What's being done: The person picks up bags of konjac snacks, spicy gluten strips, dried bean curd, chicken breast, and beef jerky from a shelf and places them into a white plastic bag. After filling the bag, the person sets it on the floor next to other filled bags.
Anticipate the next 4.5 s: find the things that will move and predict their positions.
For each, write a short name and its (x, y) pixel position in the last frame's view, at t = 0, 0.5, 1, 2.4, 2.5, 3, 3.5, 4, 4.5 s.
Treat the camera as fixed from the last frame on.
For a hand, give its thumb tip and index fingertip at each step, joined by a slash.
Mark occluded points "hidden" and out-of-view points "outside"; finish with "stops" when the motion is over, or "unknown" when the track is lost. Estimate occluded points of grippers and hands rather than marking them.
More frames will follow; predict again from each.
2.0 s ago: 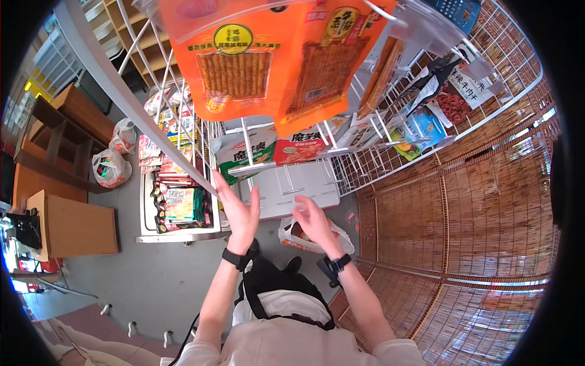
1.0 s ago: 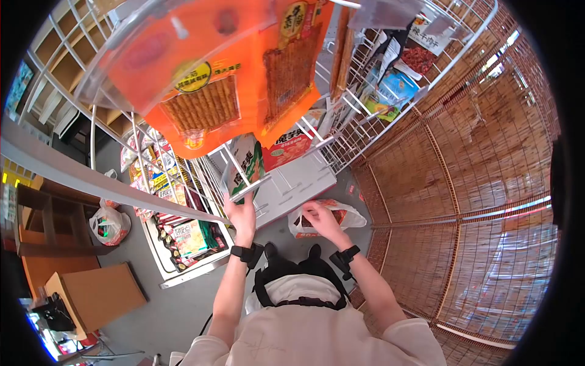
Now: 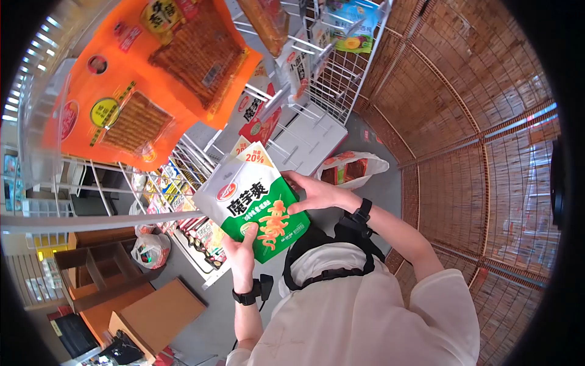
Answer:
green konjac snack bags: (255, 203) (286, 197) (343, 169) (356, 171) (354, 170) (343, 164) (342, 165) (335, 171) (347, 169)
white plastic bag with orange print: (350, 170) (350, 170) (350, 170) (347, 172) (347, 171) (351, 174) (347, 181) (340, 184) (341, 182)
left hand: (253, 225)/(249, 220) (278, 216)/(270, 210) (306, 184)/(311, 178) (325, 183)/(323, 181) (323, 182)/(323, 182) (326, 177)/(328, 177) (323, 183)/(323, 181) (326, 179)/(325, 175) (324, 174)/(323, 171)
right hand: (289, 214)/(276, 175) (307, 226)/(297, 188) (354, 195)/(347, 173) (358, 178)/(356, 178) (356, 175)/(354, 174) (339, 169)/(340, 168) (340, 167)/(340, 167) (333, 177)/(333, 179) (351, 174)/(350, 175)

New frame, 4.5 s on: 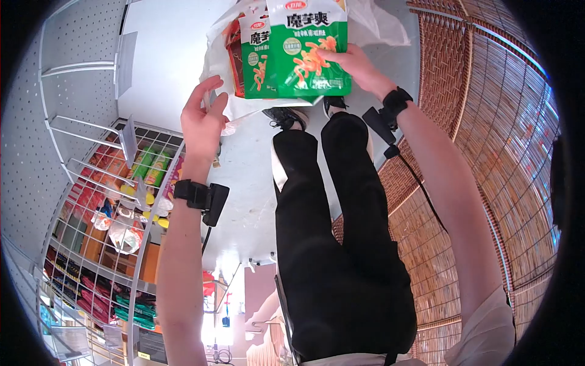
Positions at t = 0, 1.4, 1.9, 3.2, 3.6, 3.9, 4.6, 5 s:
green konjac snack bags: (300, 50) (289, 72) (293, 53) (292, 46) stops
white plastic bag with orange print: (297, 50) (290, 52) (291, 56) (287, 55) (290, 52) (295, 47) (290, 44) (294, 31)
left hand: (224, 97)/(221, 80) (226, 85)/(217, 65) (222, 93)/(212, 72) (227, 96)/(211, 73) (237, 101)/(218, 84) (226, 118)/(215, 103) (228, 139)/(221, 129) unknown
right hand: (319, 52)/(316, 50) (312, 57)/(313, 62) (332, 31)/(327, 31) (365, 25)/(384, 4) (386, 33)/(385, 37) (419, 18)/(412, 32) (393, 47)/(396, 33) unknown

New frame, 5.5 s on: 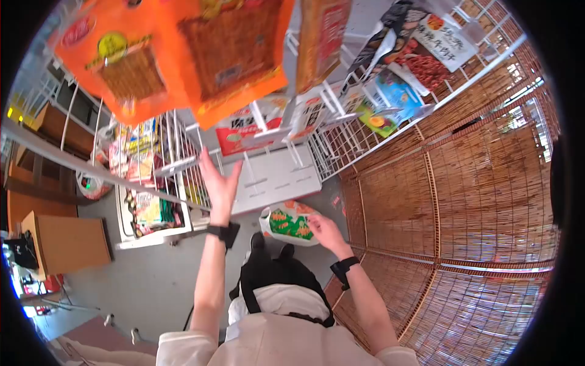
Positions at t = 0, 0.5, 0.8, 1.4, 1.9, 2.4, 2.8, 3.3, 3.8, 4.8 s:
red konjac snack bags: (249, 128) (256, 124) (256, 128) (253, 173) (288, 205) (313, 235) (306, 237) (287, 223) (284, 220) (296, 224)
left hand: (239, 163)/(205, 147) (249, 140)/(237, 132) (253, 145)/(248, 138) (259, 194)/(253, 186) (282, 228)/(277, 216) (298, 227)/(294, 227) (276, 220)/(273, 217) (274, 219)/(277, 219) (272, 219)/(277, 219) (269, 216)/(273, 215)
right hand: (310, 224)/(311, 219) (301, 229)/(302, 224) (308, 229)/(309, 224) (292, 208)/(306, 179) (301, 232)/(308, 206) (316, 242)/(316, 237) (307, 238)/(308, 235) (289, 221)/(288, 221) (285, 219)/(285, 220) (309, 227)/(308, 229)

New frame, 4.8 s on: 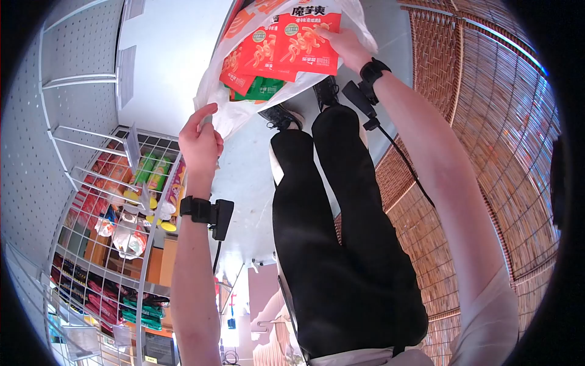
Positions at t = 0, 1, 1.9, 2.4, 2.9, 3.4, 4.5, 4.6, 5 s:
white small gluten strip bags: hidden hidden hidden hidden hidden hidden (347, 208) (345, 145) (312, 70)
white plastic bag with orange print: (283, 55) (291, 43) (289, 31) (289, 31) (289, 31) (289, 31) (289, 31) (289, 31) (289, 42)
right hand: (317, 29)/(320, 31) (402, 41)/(414, 7) (485, 310)/(508, 249) (526, 254)/(533, 214) (512, 217)/(510, 191) (518, 257)/(527, 211) (363, 298)/(362, 209) (354, 195)/(338, 139) (315, 78)/(313, 64)

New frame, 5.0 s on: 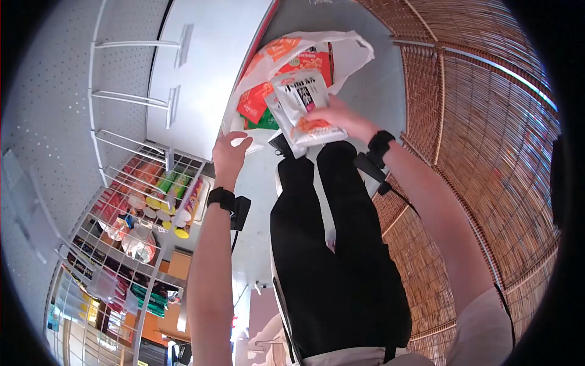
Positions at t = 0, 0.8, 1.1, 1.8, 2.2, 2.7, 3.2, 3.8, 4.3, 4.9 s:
white small gluten strip bags: (306, 110) (283, 129) (267, 104) (270, 102) (280, 94) stops
white plastic bag with orange print: (294, 82) (285, 92) (283, 97) (280, 100) (282, 100) (290, 83) stops
left hand: (248, 140)/(242, 136) (230, 143)/(226, 121) (235, 147)/(236, 125) (231, 143)/(229, 121) (235, 140)/(230, 122) (254, 148)/(246, 137) (300, 292)/(296, 272) unknown
right hand: (308, 116)/(308, 104) (280, 131)/(281, 131) (264, 104)/(266, 103) (280, 104)/(283, 104) (295, 92)/(297, 86) (347, 94)/(367, 74) (393, 202)/(395, 179) (461, 255)/(464, 219) (490, 223)/(486, 200) (471, 217)/(466, 188)

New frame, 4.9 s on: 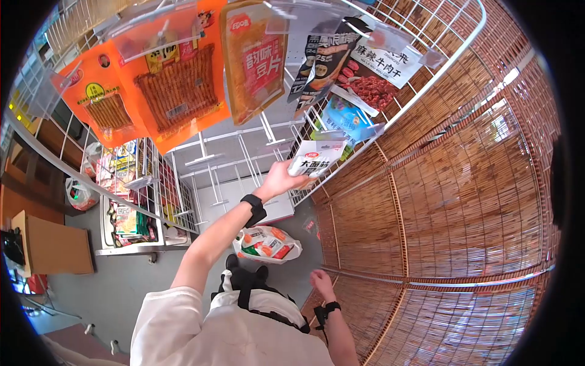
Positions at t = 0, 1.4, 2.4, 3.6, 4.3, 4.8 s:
white large gluten strip bags: (316, 160) (276, 263) (261, 241) (284, 245) stops
left hand: (306, 178)/(302, 166) (251, 248)/(249, 243) (245, 236)/(247, 236) (244, 235)/(244, 234) (260, 249)/(259, 247) (262, 245)/(264, 241)
right hand: (311, 272)/(312, 270) (272, 269)/(275, 267) (259, 241)/(257, 245) (294, 252)/(302, 258) (273, 269)/(275, 271) (299, 253)/(301, 252)

